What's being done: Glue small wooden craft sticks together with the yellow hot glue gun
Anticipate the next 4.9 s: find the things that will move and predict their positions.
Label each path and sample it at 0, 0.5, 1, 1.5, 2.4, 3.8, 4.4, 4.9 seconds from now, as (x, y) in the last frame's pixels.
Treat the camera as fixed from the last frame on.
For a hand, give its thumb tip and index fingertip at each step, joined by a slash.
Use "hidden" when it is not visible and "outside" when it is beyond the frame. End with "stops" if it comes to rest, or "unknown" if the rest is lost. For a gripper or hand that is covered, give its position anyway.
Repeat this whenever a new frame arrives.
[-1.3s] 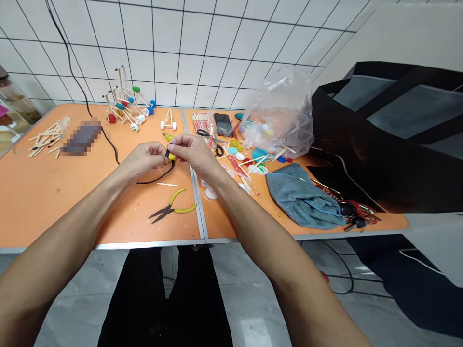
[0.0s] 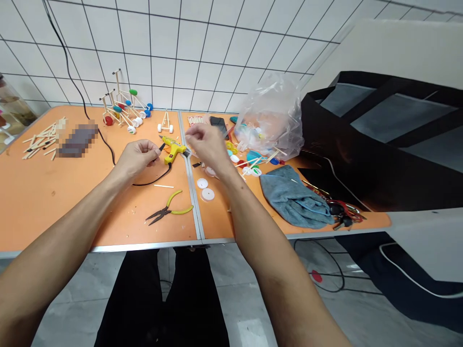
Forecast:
black-handled scissors: (206, 143) (203, 141) (208, 134) (167, 132) (169, 126) (162, 151) stops
short black strip: (161, 147) (162, 147) (162, 147) (152, 137) (155, 140) (145, 151) stops
left hand: (163, 153)/(156, 154) (163, 153)/(156, 154) (164, 153)/(156, 155) (157, 140)/(149, 143) (165, 143)/(154, 145) (153, 144)/(144, 144) stops
right hand: (188, 139)/(184, 140) (216, 151)/(212, 148) (221, 146)/(217, 142) (193, 143)/(185, 142) (168, 143)/(171, 133) (165, 158)/(163, 155) (167, 162)/(166, 155) (167, 164)/(165, 156)

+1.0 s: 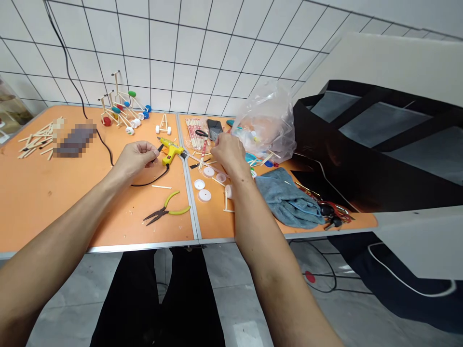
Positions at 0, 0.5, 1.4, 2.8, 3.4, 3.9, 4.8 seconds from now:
black-handled scissors: (205, 136) (165, 133) (167, 128) (161, 151) stops
short black strip: (160, 147) (150, 138) (153, 141) (143, 152) stops
left hand: (162, 154)/(154, 155) (155, 141)/(147, 144) (163, 144)/(152, 146) (151, 145)/(142, 145) stops
right hand: (218, 148)/(214, 144) (190, 145)/(183, 143) (166, 144)/(169, 134) (163, 159)/(161, 155) (165, 162)/(163, 156) stops

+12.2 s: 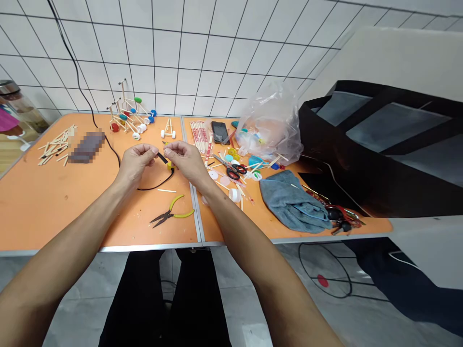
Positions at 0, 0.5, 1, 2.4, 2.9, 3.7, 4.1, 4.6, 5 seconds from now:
short black strip: (162, 157) (159, 157) (185, 132) (165, 149) stops
small wooden stick: (167, 190) (167, 190) (167, 190) (154, 152) (157, 154) stops
left hand: (162, 149)/(153, 153) (165, 149)/(155, 153) (170, 174)/(168, 175) (156, 155)/(153, 151) (160, 155)/(155, 153) (161, 155)/(157, 152) (163, 156)/(159, 153) (163, 156)/(159, 153) (160, 153)/(157, 151)
right hand: (158, 150)/(164, 152) (155, 155)/(162, 157) (176, 131)/(186, 138) (163, 152)/(168, 155) stops

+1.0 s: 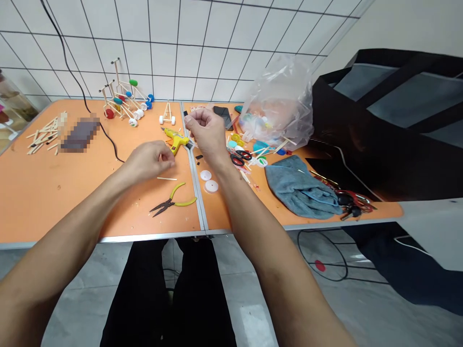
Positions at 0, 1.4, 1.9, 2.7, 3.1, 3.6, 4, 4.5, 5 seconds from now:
short black strip: (186, 115) (164, 134) (163, 137) (163, 138) (163, 138) (164, 138) (164, 136) (169, 175) (174, 174)
small wooden stick: (167, 178) (153, 136) (156, 138) (158, 137) (159, 138) (160, 138) (159, 136) (144, 136) (162, 145)
left hand: (170, 162)/(168, 163) (156, 141)/(152, 137) (159, 141)/(154, 138) (161, 140)/(156, 138) (163, 142)/(158, 138) (163, 141)/(158, 138) (159, 139)/(157, 136) (147, 137)/(144, 135) (167, 150)/(159, 147)
right hand: (176, 113)/(187, 121) (162, 138)/(168, 141) (161, 139)/(166, 142) (162, 140)/(166, 142) (162, 140)/(166, 142) (162, 139)/(166, 142) (164, 139)/(168, 141) (176, 171)/(178, 172) (182, 153)/(182, 156)

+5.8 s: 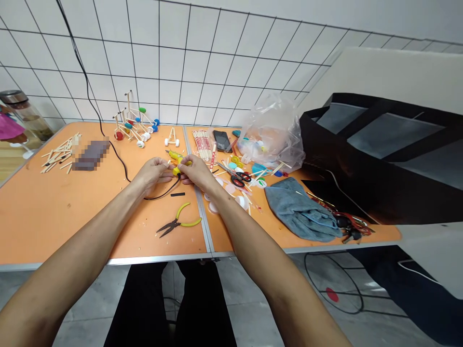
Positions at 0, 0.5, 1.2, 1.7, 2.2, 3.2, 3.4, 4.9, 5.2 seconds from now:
yellow hot glue gun: (177, 161) (177, 158) (181, 146) (188, 147) (187, 148) (177, 150) stops
small wooden stick: (168, 165) (165, 161) (167, 158) (175, 164) (152, 150) (148, 144) stops
left hand: (174, 166)/(165, 164) (173, 161)/(161, 162) (176, 158)/(163, 160) (183, 163)/(171, 164) (155, 152)/(149, 153) (143, 149)/(145, 147) (147, 149)/(148, 148) stops
right hand: (175, 168)/(180, 164) (172, 163)/(182, 160) (170, 160)/(183, 157) (176, 144)/(181, 152) (176, 143)/(176, 152) (169, 153)/(173, 160) (168, 153)/(173, 162) stops

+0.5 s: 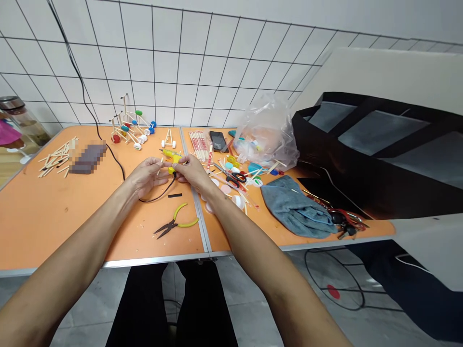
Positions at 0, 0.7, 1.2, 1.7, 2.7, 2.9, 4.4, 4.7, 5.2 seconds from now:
yellow hot glue gun: (174, 159) (177, 147) (184, 148) (182, 149) (173, 152) stops
small wooden stick: (162, 163) (163, 160) (171, 165) (149, 152) (144, 147) stops
left hand: (170, 163)/(158, 163) (172, 160)/(159, 162) (179, 164)/(168, 165) (152, 154)/(146, 155) (140, 151)/(141, 149) (144, 151)/(144, 150) stops
right hand: (169, 165)/(179, 162) (166, 161)/(180, 158) (172, 145)/(178, 153) (172, 145)/(173, 154) (165, 154)/(169, 162) stops

